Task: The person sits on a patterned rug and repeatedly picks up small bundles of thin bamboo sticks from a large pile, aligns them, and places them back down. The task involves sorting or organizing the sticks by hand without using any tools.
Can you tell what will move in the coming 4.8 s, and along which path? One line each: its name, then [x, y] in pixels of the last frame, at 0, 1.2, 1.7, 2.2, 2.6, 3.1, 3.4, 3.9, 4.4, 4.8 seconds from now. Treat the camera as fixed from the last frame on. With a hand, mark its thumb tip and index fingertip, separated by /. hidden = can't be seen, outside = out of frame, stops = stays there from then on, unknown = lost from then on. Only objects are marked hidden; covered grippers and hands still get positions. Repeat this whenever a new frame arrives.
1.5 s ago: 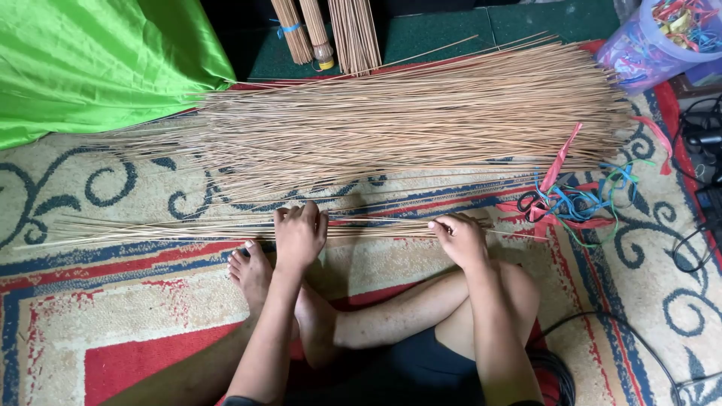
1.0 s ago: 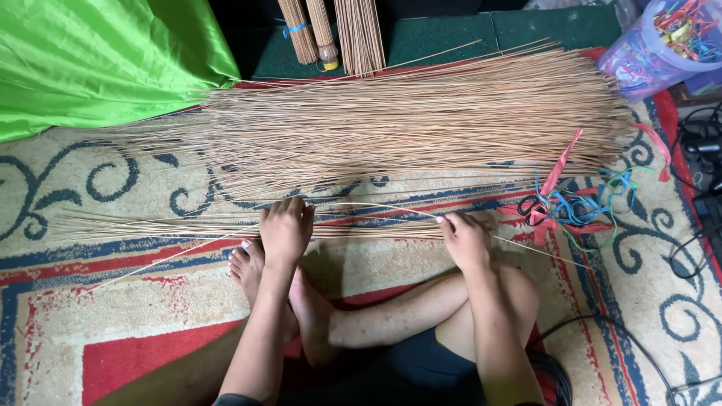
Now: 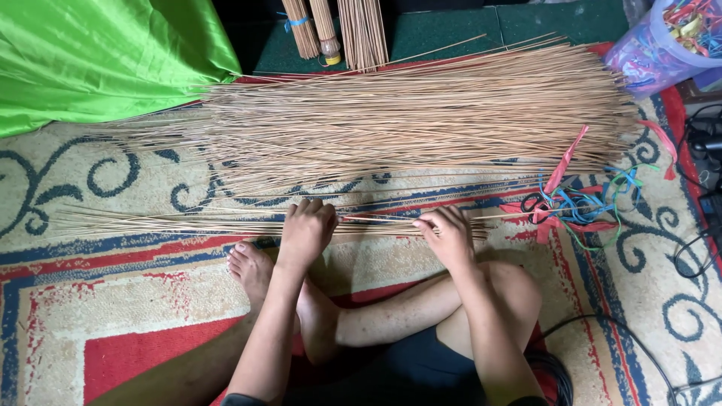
small bundle of thin bamboo sticks: [338, 229] [340, 224] [327, 225] [312, 228] [314, 229] [306, 233] [301, 235] stops
left hand: [334, 216]/[329, 219] [335, 220]/[331, 222] [322, 230]/[315, 218] [336, 237]/[330, 225] [335, 234]/[327, 226] [330, 226]/[319, 231] [326, 227]/[315, 232] [328, 224]/[317, 231] [322, 230]/[315, 231] [323, 225]/[310, 216]
right hand: [416, 222]/[420, 222] [417, 225]/[415, 223] [410, 236]/[413, 217] [411, 242]/[413, 231] [415, 238]/[415, 233] [498, 209]/[494, 210] [498, 208]/[486, 199] [522, 206]/[511, 198] [507, 204]/[499, 196] [529, 209]/[524, 210]

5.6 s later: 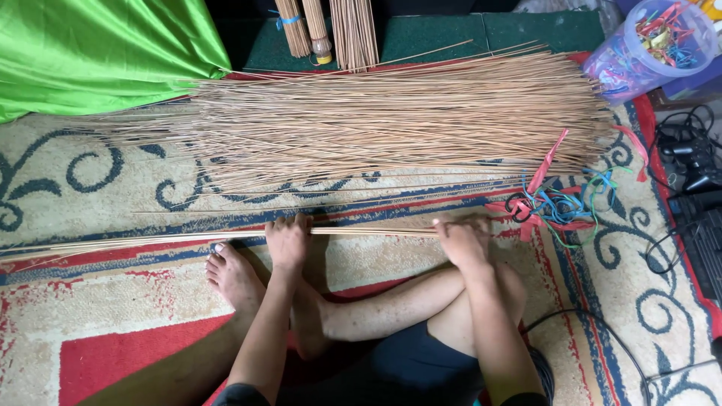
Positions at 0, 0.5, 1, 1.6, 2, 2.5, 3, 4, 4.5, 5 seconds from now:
small bundle of thin bamboo sticks: [288, 231] [295, 225] [295, 225] [297, 223] [299, 227] [300, 228] [312, 227] [324, 226] stops
left hand: [310, 220]/[301, 226] [330, 228]/[312, 226] [333, 229]/[313, 227] [331, 229]/[317, 226] [331, 233]/[323, 227] [322, 214]/[316, 208] [311, 225]/[314, 207] [316, 219]/[309, 225] [328, 222]/[319, 225] [343, 226]/[335, 229]
right hand: [434, 220]/[438, 243] [414, 225]/[430, 234] [484, 202]/[471, 203] [415, 231]/[414, 225] [413, 237]/[413, 229] [410, 235]/[413, 225] [417, 220]/[418, 191] [419, 221]/[423, 222] [414, 225]/[418, 226] [409, 227]/[411, 231]

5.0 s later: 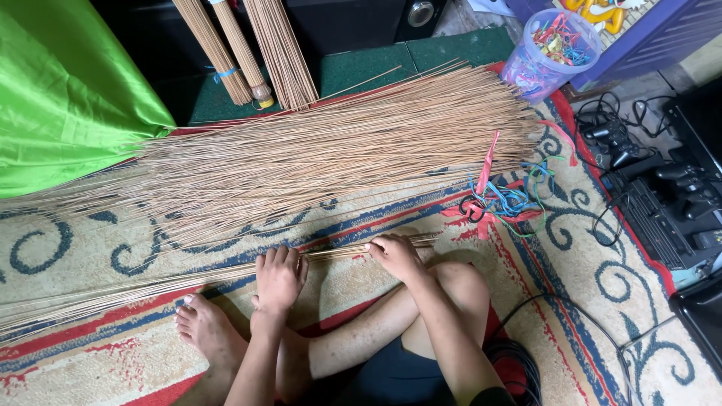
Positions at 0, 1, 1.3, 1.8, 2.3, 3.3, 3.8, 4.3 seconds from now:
small bundle of thin bamboo sticks: [288, 261] [260, 267] [265, 264] [271, 261] [267, 262] [258, 269] stops
left hand: [303, 258]/[295, 261] [297, 253]/[291, 257] [299, 252]/[293, 256] [295, 254]/[291, 257] [282, 256]/[279, 257] [304, 267]/[294, 259] [297, 262]/[293, 261] [299, 260]/[289, 257]
right hand: [366, 246]/[370, 250] [380, 238]/[381, 239] [366, 242]/[366, 241] [372, 240]/[370, 239] [379, 242]/[375, 241] [380, 260]/[378, 245] [378, 257]/[376, 249] [382, 247]/[379, 247]

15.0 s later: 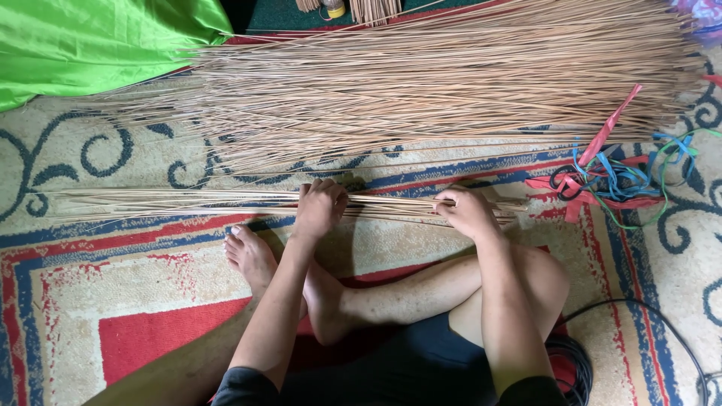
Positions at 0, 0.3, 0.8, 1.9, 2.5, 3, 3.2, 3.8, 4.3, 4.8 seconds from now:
left hand: [345, 201]/[342, 199] [343, 199]/[341, 199] [344, 201]/[341, 200] [344, 201]/[343, 200] [348, 202]/[344, 199] [347, 203]/[343, 201] [345, 202]/[343, 199] [347, 203]/[346, 200] [350, 225]/[341, 201] [343, 214]/[339, 206]
right hand: [437, 209]/[435, 203] [437, 206]/[432, 204] [434, 209]/[435, 202] [435, 209]/[434, 203] [434, 209]/[433, 204] [435, 211]/[433, 207] [435, 209]/[433, 205] [438, 209]/[435, 204] [431, 231]/[432, 205] [424, 220]/[426, 210]

